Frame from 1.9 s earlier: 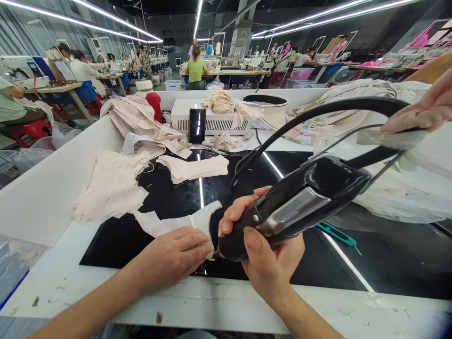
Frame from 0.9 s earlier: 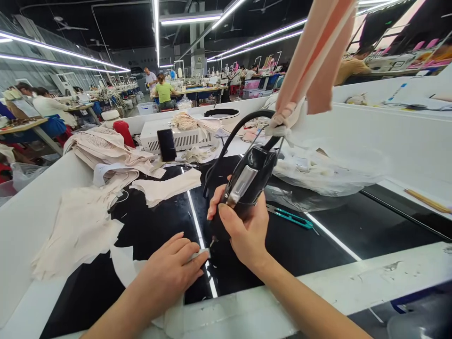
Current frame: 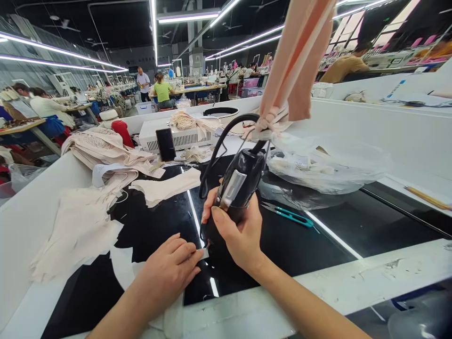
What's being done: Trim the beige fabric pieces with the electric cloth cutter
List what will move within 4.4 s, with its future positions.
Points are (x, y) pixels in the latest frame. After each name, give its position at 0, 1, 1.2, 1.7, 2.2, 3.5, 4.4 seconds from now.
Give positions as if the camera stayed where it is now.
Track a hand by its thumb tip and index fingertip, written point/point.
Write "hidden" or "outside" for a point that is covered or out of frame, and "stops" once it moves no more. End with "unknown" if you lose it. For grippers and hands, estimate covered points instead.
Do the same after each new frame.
black electric cloth cutter: (237, 191) (248, 202) (246, 201) (222, 197) (233, 196) (244, 209) (258, 225)
beige fabric piece: (150, 273) (156, 275) (155, 275) (157, 275) (157, 276) (158, 278) (153, 270)
left hand: (197, 264)/(204, 252) (185, 272)/(194, 265) (185, 273)/(195, 265) (186, 272)/(195, 264) (186, 272)/(194, 266) (173, 274)/(191, 258) (176, 287)/(191, 271)
right hand: (209, 203)/(224, 196) (215, 218)/(229, 195) (215, 215)/(228, 198) (195, 213)/(209, 196) (207, 207)/(218, 192) (212, 223)/(225, 201) (217, 245)/(233, 214)

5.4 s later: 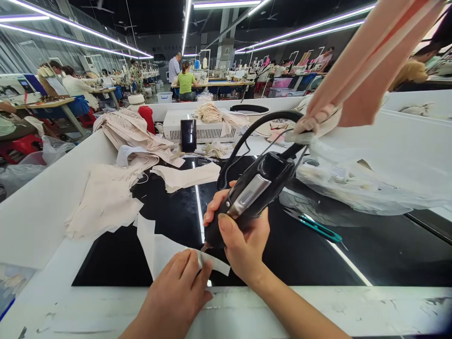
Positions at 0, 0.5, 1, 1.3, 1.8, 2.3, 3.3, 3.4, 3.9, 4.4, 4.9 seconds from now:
black electric cloth cutter: (249, 198) (258, 209) (262, 206) (255, 207) (249, 205) (264, 210) (262, 211) (261, 211) (263, 208) (264, 209) (258, 208)
beige fabric piece: (171, 253) (174, 251) (174, 254) (176, 254) (176, 257) (168, 247) (162, 255) (162, 255) (162, 249) (162, 249) (164, 256)
left hand: (211, 288)/(209, 260) (203, 295)/(203, 267) (204, 301)/(202, 270) (210, 304)/(206, 272) (190, 292)/(200, 275) (174, 255)/(180, 243) (192, 281)/(202, 277) (193, 283)/(203, 276) (185, 276)/(197, 265) (182, 276)/(197, 265) (179, 287)/(202, 273)
right hand: (213, 211)/(233, 194) (213, 223)/(236, 198) (220, 223)/(236, 198) (217, 221)/(232, 199) (210, 218)/(229, 195) (225, 229)/(236, 205) (223, 233)/(233, 212) (222, 232)/(233, 212) (222, 235)/(231, 208) (223, 233)/(233, 201) (219, 229)/(232, 206)

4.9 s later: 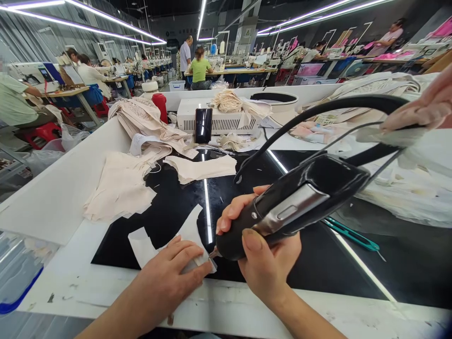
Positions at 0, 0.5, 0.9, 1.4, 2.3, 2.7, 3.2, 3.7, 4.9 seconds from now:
black electric cloth cutter: (291, 207) (285, 204) (292, 207) (290, 208) (288, 201) (289, 206) (287, 206) (291, 205) (263, 186)
beige fabric piece: (175, 245) (176, 251) (177, 266) (181, 268) (187, 281) (190, 288) (181, 293) (182, 293) (184, 290)
left hand: (189, 274)/(213, 264) (196, 279)/(217, 269) (212, 297)/(215, 268) (194, 269)/(205, 259) (204, 282)/(213, 269) (205, 273)/(211, 260) (191, 247)/(202, 245) (192, 265)/(200, 254) (192, 262)/(202, 251)
right hand: (244, 226)/(257, 203) (240, 220)/(255, 198) (242, 227)/(257, 210) (242, 229)/(256, 206) (241, 223)/(254, 202) (239, 223)/(254, 205) (236, 222)/(253, 202) (240, 226)/(254, 197) (223, 201)/(237, 187)

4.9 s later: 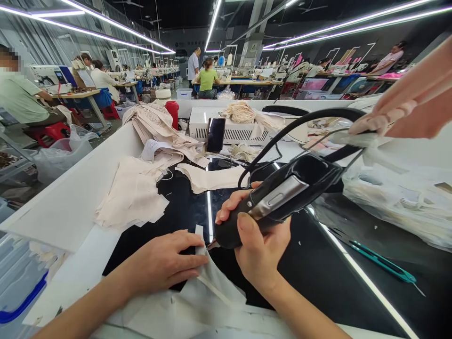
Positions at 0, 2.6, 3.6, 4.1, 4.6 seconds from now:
black electric cloth cutter: (279, 200) (397, 182) stops
beige fabric piece: (189, 301) (206, 287) (189, 307) stops
teal thread snips: (378, 260) hidden (244, 301) stops
left hand: (198, 272)/(208, 261) (235, 269)/(232, 279) (226, 297)/(229, 325) (228, 298)/(230, 329) (231, 298)/(228, 330)

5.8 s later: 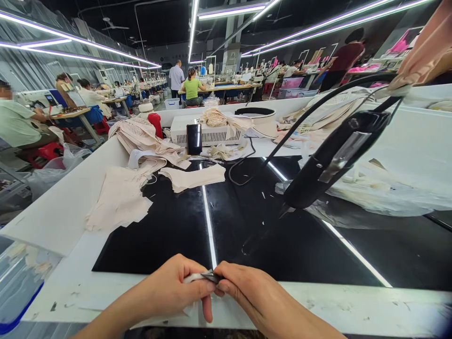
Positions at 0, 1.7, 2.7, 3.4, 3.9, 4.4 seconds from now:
beige fabric piece: (189, 292) hidden (203, 251) (198, 207) (191, 179) (191, 180)
teal thread snips: (215, 278) hidden (325, 237) stops

